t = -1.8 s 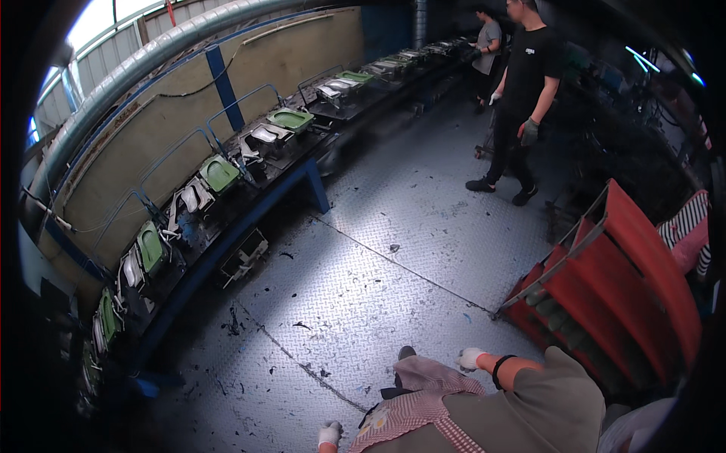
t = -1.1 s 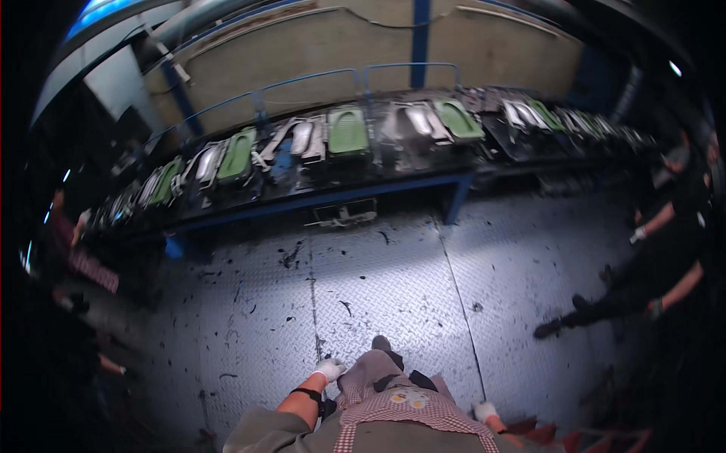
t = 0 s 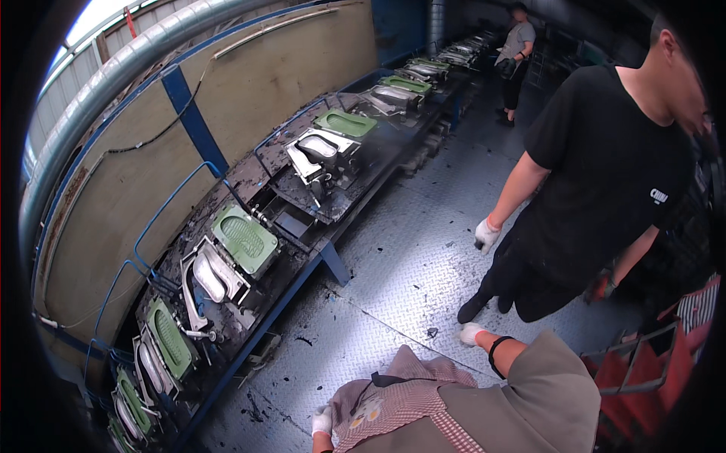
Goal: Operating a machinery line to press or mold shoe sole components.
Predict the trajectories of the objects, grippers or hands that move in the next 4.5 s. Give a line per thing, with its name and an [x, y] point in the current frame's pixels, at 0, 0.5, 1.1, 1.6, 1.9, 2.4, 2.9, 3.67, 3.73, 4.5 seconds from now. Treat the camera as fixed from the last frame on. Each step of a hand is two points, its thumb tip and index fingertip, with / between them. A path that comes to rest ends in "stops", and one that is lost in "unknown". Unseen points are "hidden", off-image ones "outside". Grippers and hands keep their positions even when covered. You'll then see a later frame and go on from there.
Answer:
left hand: [329, 408]/[329, 406] [311, 340]/[311, 342] [315, 325]/[318, 329] [337, 276]/[336, 280] [353, 300]/[353, 306] [352, 287]/[351, 293] [369, 279]/[368, 286] [376, 248]/[380, 255] [372, 245]/[375, 251] [379, 213]/[381, 218]
right hand: [455, 334]/[460, 337] [438, 328]/[446, 334] [417, 261]/[419, 267] [428, 222]/[429, 227] [419, 216]/[426, 223] [399, 204]/[401, 208] [397, 202]/[397, 204] [418, 175]/[424, 181] [422, 172]/[426, 179] [445, 163]/[447, 170]

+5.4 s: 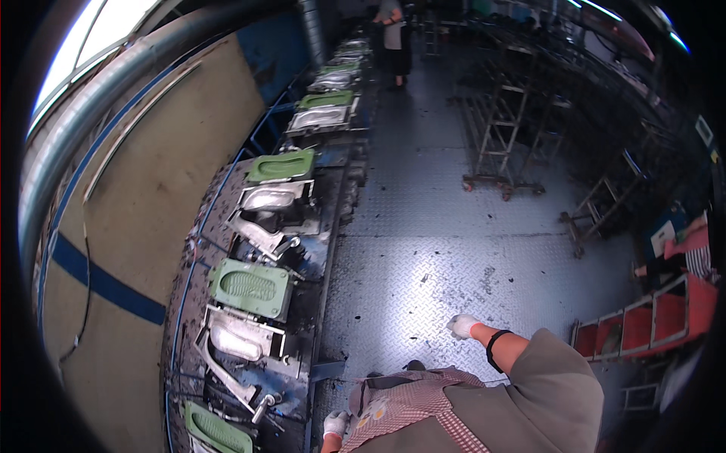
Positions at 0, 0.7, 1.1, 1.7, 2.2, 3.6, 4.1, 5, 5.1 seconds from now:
left hand: [345, 411]/[346, 412] [349, 326]/[350, 328] [347, 318]/[348, 321] [408, 267]/[406, 270] [420, 253]/[415, 257] [429, 211]/[421, 223] [432, 195]/[426, 207] [431, 166]/[425, 175] [431, 163]/[424, 172]
right hand: [449, 328]/[453, 331] [457, 327]/[459, 337] [474, 335]/[476, 346] [525, 271]/[521, 281] [542, 302]/[540, 315] [549, 238]/[548, 250] [549, 220]/[550, 231] [551, 194]/[553, 207] [551, 189]/[553, 202]

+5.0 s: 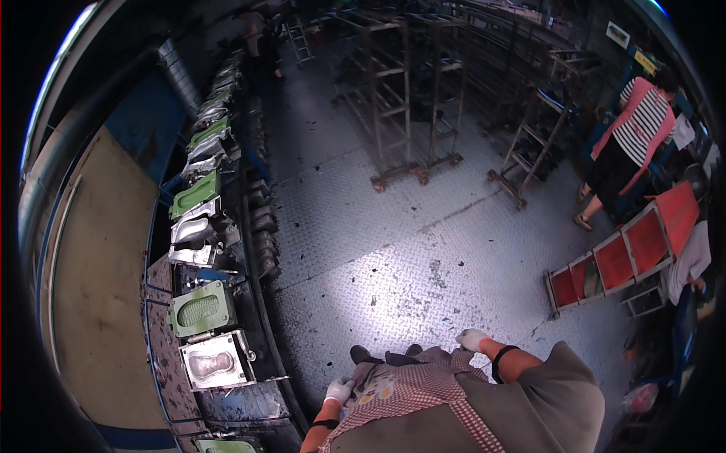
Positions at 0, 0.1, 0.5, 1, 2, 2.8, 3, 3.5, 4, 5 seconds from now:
left hand: [355, 382]/[352, 381] [353, 379]/[350, 379] [350, 376]/[347, 377] [342, 361]/[342, 361] unknown
right hand: [457, 339]/[462, 341] [456, 337]/[460, 341] [458, 331]/[463, 337] [477, 314]/[479, 324] [552, 379]/[554, 371] [479, 246]/[502, 231] [370, 86]/[387, 88] [434, 216]/[434, 217] [326, 161]/[329, 167] [276, 122]/[283, 128]

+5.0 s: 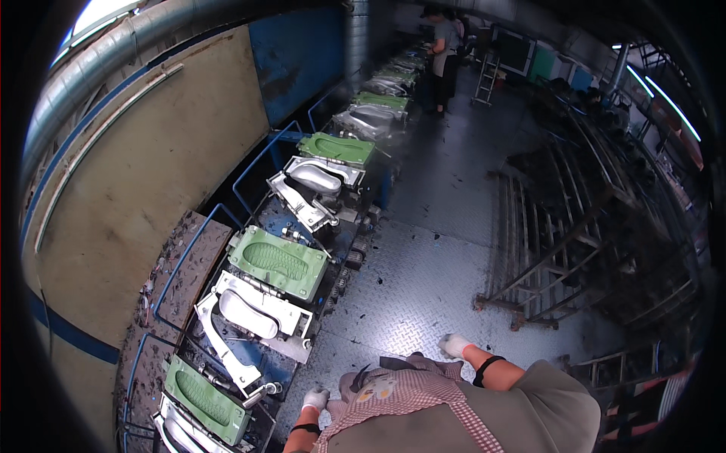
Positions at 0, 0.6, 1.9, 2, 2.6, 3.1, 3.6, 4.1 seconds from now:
left hand: [331, 389]/[331, 389] [348, 365]/[346, 366] [377, 317]/[373, 321] [378, 316]/[374, 319] [382, 296]/[378, 302] [382, 281]/[381, 284] [385, 254]/[384, 258] [393, 247]/[390, 253]
right hand: [441, 342]/[442, 349] [452, 321]/[456, 322] [479, 296]/[480, 300] [479, 294]/[480, 298] [474, 262]/[477, 266] [478, 241]/[480, 247] [486, 237]/[488, 244] [487, 217]/[489, 225]

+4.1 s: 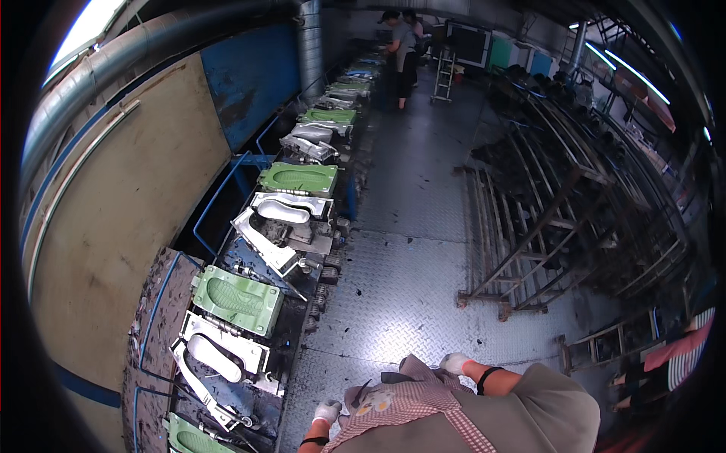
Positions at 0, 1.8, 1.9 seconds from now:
left hand: [340, 403]/[339, 404] [345, 305]/[345, 308] [345, 296]/[346, 298]
right hand: [441, 366]/[444, 366] [424, 254]/[428, 257] [426, 250]/[429, 253]

